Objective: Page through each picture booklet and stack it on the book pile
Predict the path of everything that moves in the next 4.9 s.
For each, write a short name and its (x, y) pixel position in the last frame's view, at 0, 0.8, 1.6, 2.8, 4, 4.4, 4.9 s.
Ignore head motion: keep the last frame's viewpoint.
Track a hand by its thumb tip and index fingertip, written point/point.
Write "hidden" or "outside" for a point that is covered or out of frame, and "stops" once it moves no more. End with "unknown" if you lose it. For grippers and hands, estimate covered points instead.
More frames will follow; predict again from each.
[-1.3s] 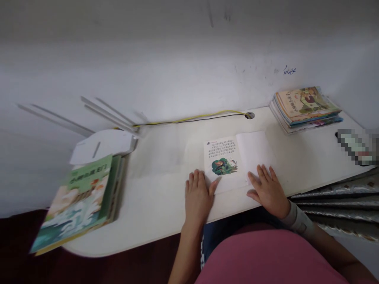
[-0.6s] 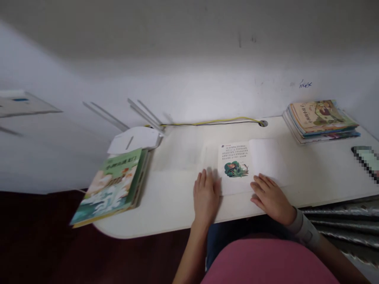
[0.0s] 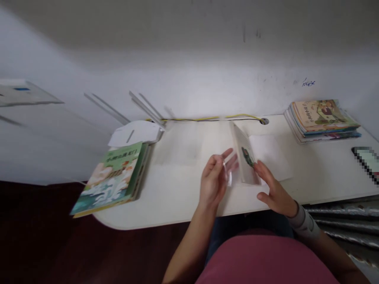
pink picture booklet: (249, 156) hidden (274, 158) (262, 161) (263, 165) stops
clear plastic book cover: (232, 162) hidden (246, 164) (223, 166) stops
left hand: (224, 159)/(225, 166) (209, 182)/(203, 173) (266, 190)/(258, 170) (241, 185)/(230, 170) stops

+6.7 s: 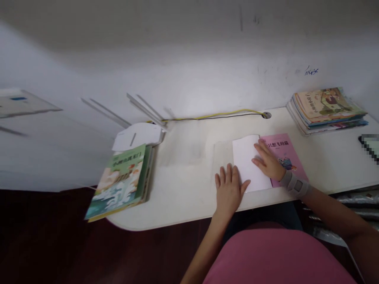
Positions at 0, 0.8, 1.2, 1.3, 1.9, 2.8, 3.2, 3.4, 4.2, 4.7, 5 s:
pink picture booklet: (267, 161) (264, 162) (264, 162) (264, 162) (264, 162) (264, 162) (264, 162) (262, 169) (259, 165) (256, 162) (256, 155)
clear plastic book cover: (226, 164) (225, 164) (223, 165) (223, 165) (222, 165) (222, 165) (222, 166) (219, 176) (259, 163) (256, 158) (256, 152)
left hand: (248, 181)/(235, 167) (248, 181)/(235, 167) (240, 182)/(227, 167) (235, 183)/(222, 167) (233, 184)/(219, 170) (222, 181)/(208, 169) (211, 182)/(207, 172) (208, 185)/(205, 178) (254, 175)/(248, 155) (231, 141)/(229, 144) (229, 137)/(229, 138)
right hand: (252, 161)/(253, 145) (246, 168)/(249, 149) (252, 169)/(253, 149) (250, 171)/(252, 150) (248, 171)/(252, 151) (245, 180)/(251, 158) (244, 182)/(251, 162) (242, 205)/(246, 175) (282, 159)/(278, 158) (277, 142)/(276, 142) (274, 136)/(270, 134)

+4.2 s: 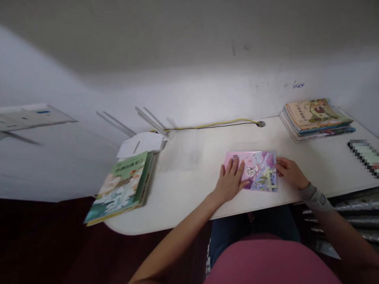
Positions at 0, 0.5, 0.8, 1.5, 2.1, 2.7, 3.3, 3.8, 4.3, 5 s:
pink picture booklet: (252, 170) (250, 168) (251, 161) (248, 160) (245, 160) (248, 160) (245, 158) (243, 158) (246, 163) (249, 165)
clear plastic book cover: (252, 169) (250, 164) (251, 158) (248, 158) (245, 159) (248, 159) (245, 157) (243, 158) (246, 163) (249, 165)
left hand: (248, 180)/(242, 161) (226, 148)/(225, 151) (224, 144)/(225, 145) (252, 157)/(242, 147) (246, 159)/(243, 147) (233, 156)/(225, 147) (228, 148)/(227, 141) (223, 146)/(223, 147) (226, 149)/(223, 155) (229, 146)/(225, 151)
right hand: (273, 164)/(270, 164) (270, 148)/(269, 148) (267, 143)/(264, 141) (263, 137)/(260, 136) (243, 161)/(243, 148) (256, 154)/(257, 143) (258, 151)/(256, 142) (266, 142)/(264, 144) (262, 144)/(264, 145) (262, 145)/(264, 146)

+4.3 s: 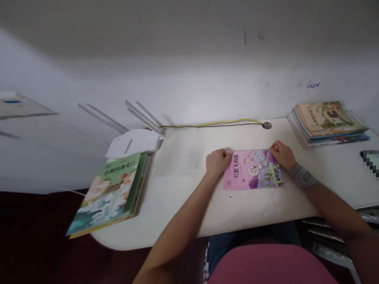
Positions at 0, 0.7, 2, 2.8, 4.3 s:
pink picture booklet: (253, 170) (256, 174) (309, 115) (327, 113) (329, 120)
clear plastic book cover: (253, 170) (256, 174) (309, 115) (327, 113) (329, 120)
left hand: (231, 152)/(227, 159) (234, 150)/(230, 154) (272, 121)/(267, 120) (307, 113)/(300, 112) (238, 162)/(237, 167)
right hand: (270, 149)/(271, 149) (269, 150)/(271, 150) (277, 138)/(276, 136) unknown

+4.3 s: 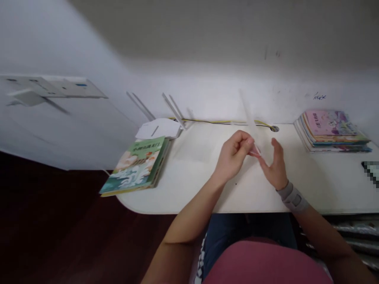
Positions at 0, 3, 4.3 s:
green picture booklet: (136, 164) (232, 160) (231, 164)
left hand: (251, 140)/(249, 146) (214, 159)/(218, 157) (216, 178)/(211, 171)
right hand: (261, 159)/(272, 140) (274, 186)/(272, 174) (243, 194)/(247, 177)

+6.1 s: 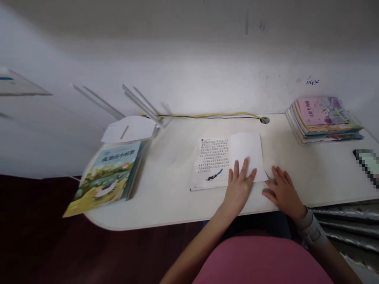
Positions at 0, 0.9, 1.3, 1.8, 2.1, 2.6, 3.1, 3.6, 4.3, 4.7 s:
green picture booklet: (230, 161) (230, 164) (230, 164) (231, 168) (233, 168) (233, 166) hidden hidden (242, 164) (241, 165)
left hand: (247, 181)/(256, 170) (251, 183)/(257, 172) (252, 184)/(258, 173) (251, 188)/(259, 176) (254, 188)/(262, 177) (255, 184)/(254, 164) unknown
right hand: (263, 192)/(264, 182) (266, 189)/(267, 173) (266, 190)/(269, 169) (265, 189)/(270, 169) (265, 190)/(270, 169) (268, 186)/(269, 168) (270, 181)/(274, 162) (271, 180)/(274, 162) (256, 185)/(257, 167) (238, 197)/(237, 174)

